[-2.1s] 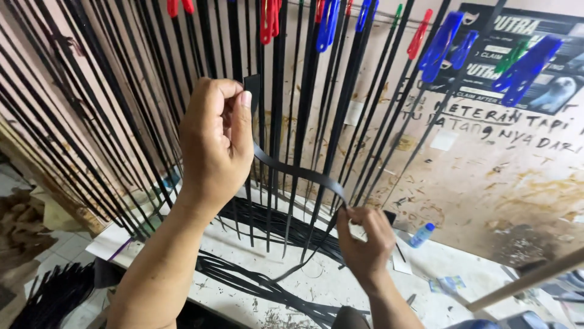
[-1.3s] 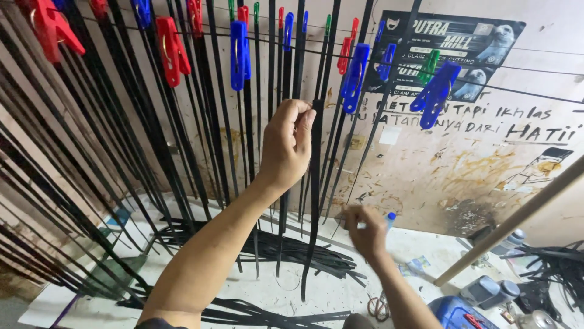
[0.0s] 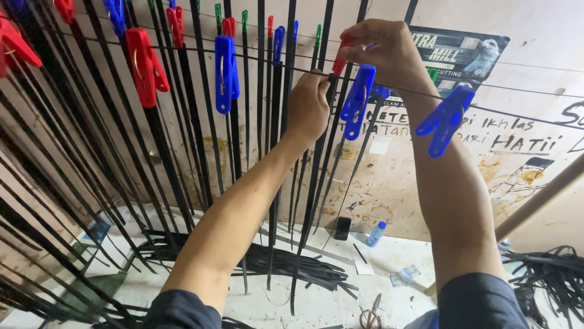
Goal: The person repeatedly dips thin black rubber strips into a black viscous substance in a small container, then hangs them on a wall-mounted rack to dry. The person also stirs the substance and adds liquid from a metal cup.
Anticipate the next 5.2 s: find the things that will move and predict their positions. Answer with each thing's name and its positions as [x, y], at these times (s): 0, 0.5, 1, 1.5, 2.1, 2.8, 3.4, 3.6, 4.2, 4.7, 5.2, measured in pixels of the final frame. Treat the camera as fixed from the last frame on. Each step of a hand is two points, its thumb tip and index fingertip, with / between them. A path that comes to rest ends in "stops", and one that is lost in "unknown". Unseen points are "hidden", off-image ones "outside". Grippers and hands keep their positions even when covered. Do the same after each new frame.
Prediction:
left hand: [325, 83]/[331, 85] [326, 81]/[333, 81] [314, 93]/[312, 75] [320, 119]/[316, 91] [370, 229]/[377, 203] [409, 315]/[418, 296] [422, 327]/[426, 311] outside/[426, 317] outside outside outside
right hand: [341, 51]/[343, 42] [333, 57]/[340, 43] [328, 52]/[333, 37] [343, 49]/[348, 37] [396, 228]/[398, 217] outside outside outside outside outside outside

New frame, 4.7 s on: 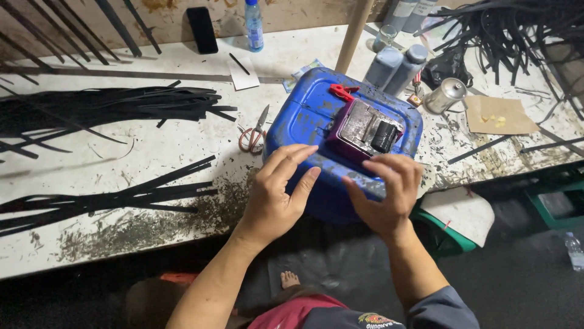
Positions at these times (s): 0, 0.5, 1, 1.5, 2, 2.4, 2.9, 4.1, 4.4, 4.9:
left hand: [318, 168]/[319, 148] [356, 155]/[351, 137] [350, 126]/[352, 102] [351, 136]/[354, 106] [353, 138]/[358, 105] [356, 134]/[362, 107] [352, 134]/[367, 101] [354, 136]/[367, 108] stops
right hand: [345, 175]/[365, 162] [369, 159]/[422, 118] [362, 169]/[411, 121] [361, 174]/[409, 123] [361, 174]/[405, 124] stops

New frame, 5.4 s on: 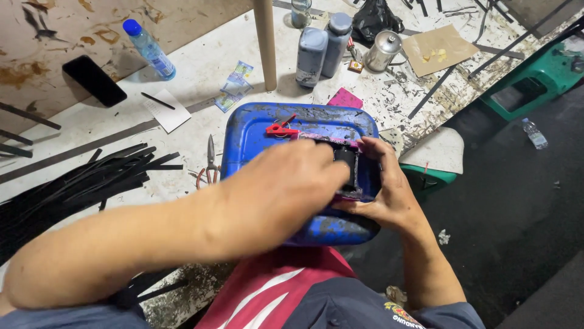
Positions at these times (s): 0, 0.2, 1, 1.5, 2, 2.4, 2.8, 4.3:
U-shaped metal cover plate: [313, 193] [310, 212] [238, 178] stops
left hand: [328, 194]/[324, 190] [307, 238]/[295, 244] [236, 207]/[237, 212] [235, 206]/[236, 212] [236, 209]/[239, 209] [237, 213]/[240, 211] [289, 238]/[300, 223] [397, 215]/[394, 212]
right hand: [339, 207]/[365, 140] [336, 207]/[364, 138] [334, 208]/[360, 137] [334, 208]/[358, 138] [337, 205]/[361, 137] [337, 204]/[360, 137] [335, 207]/[360, 137] [378, 137]/[374, 133]

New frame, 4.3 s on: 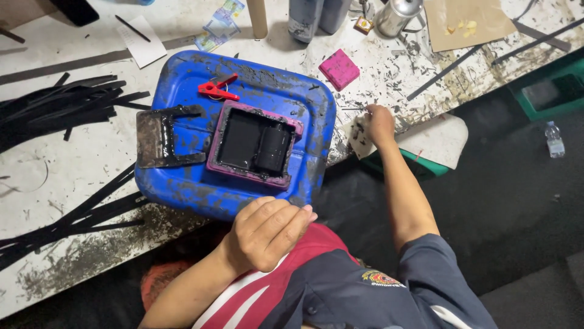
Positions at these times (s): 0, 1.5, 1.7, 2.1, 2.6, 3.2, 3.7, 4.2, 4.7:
thin stirring stick: [360, 109] [333, 157] [299, 146] [261, 158] [251, 157] [246, 164] [250, 135] [246, 150] [237, 160]
left hand: [314, 214]/[309, 211] [246, 203]/[228, 211] [251, 199]/[227, 212] [247, 198]/[225, 210] [245, 201]/[229, 206] [243, 201]/[226, 207] [244, 199]/[229, 204] stops
right hand: [369, 114]/[367, 108] [329, 154]/[331, 152] [295, 140]/[293, 142] [264, 158]/[265, 162] [253, 158]/[253, 157] [248, 170]/[250, 164] [248, 132]/[252, 131] [248, 151]/[251, 153] [239, 162]/[239, 162]

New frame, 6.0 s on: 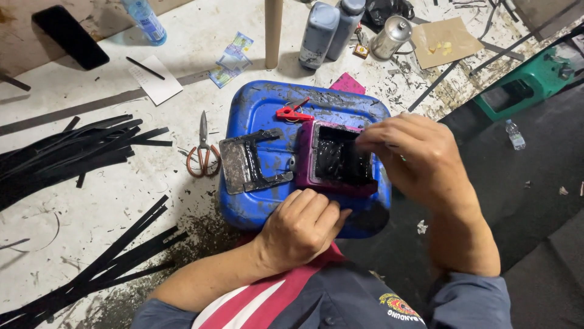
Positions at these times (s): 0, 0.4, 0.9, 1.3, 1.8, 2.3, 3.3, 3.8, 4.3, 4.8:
thin stirring stick: [361, 147] [351, 174] [351, 148] [345, 164] [356, 141] [386, 145] [414, 148] stops
left hand: [350, 208]/[327, 220] [350, 211]/[327, 218] [349, 209]/[330, 213] [348, 208]/[332, 207] [349, 205]/[328, 218] [347, 203]/[328, 217] [369, 223]/[352, 223] [456, 201]/[438, 210] [444, 175]/[432, 180] [438, 170]/[426, 175]
right hand: [373, 140]/[361, 148] [364, 176]/[351, 175] [359, 142]/[348, 144] [352, 162]/[346, 167] [361, 136]/[353, 141] [382, 145]/[379, 147] [440, 87]/[442, 69] [410, 40]/[409, 31] [394, 29]/[390, 28] [403, 20]/[401, 21]

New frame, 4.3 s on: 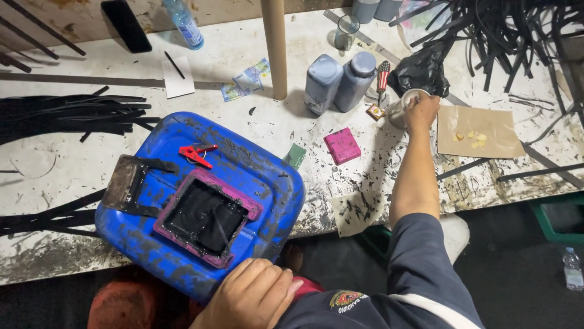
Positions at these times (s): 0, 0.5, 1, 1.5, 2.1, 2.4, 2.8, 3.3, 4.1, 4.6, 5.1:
round metal cup lid: [414, 101] [416, 95] [411, 88] [262, 131] [156, 228] [158, 234] [169, 229] [173, 217] [422, 98] [411, 99] hidden
left hand: [299, 279]/[289, 279] [297, 270]/[285, 270] [279, 292]/[266, 290] [234, 304]/[220, 304] [229, 295]/[212, 301] [226, 295]/[214, 298] [227, 296]/[215, 296] [211, 302]/[213, 296] [245, 312]/[238, 304] [251, 295]/[243, 286] [257, 302]/[247, 293]
right hand: [416, 99]/[414, 96] [427, 93]/[425, 93] [412, 88]/[419, 72] [271, 144]/[268, 108] [156, 216]/[146, 214] [162, 219]/[147, 219] [177, 212]/[155, 219] [170, 204]/[160, 201] [432, 99]/[428, 92] [419, 100]/[415, 98] [393, 94]/[397, 81]

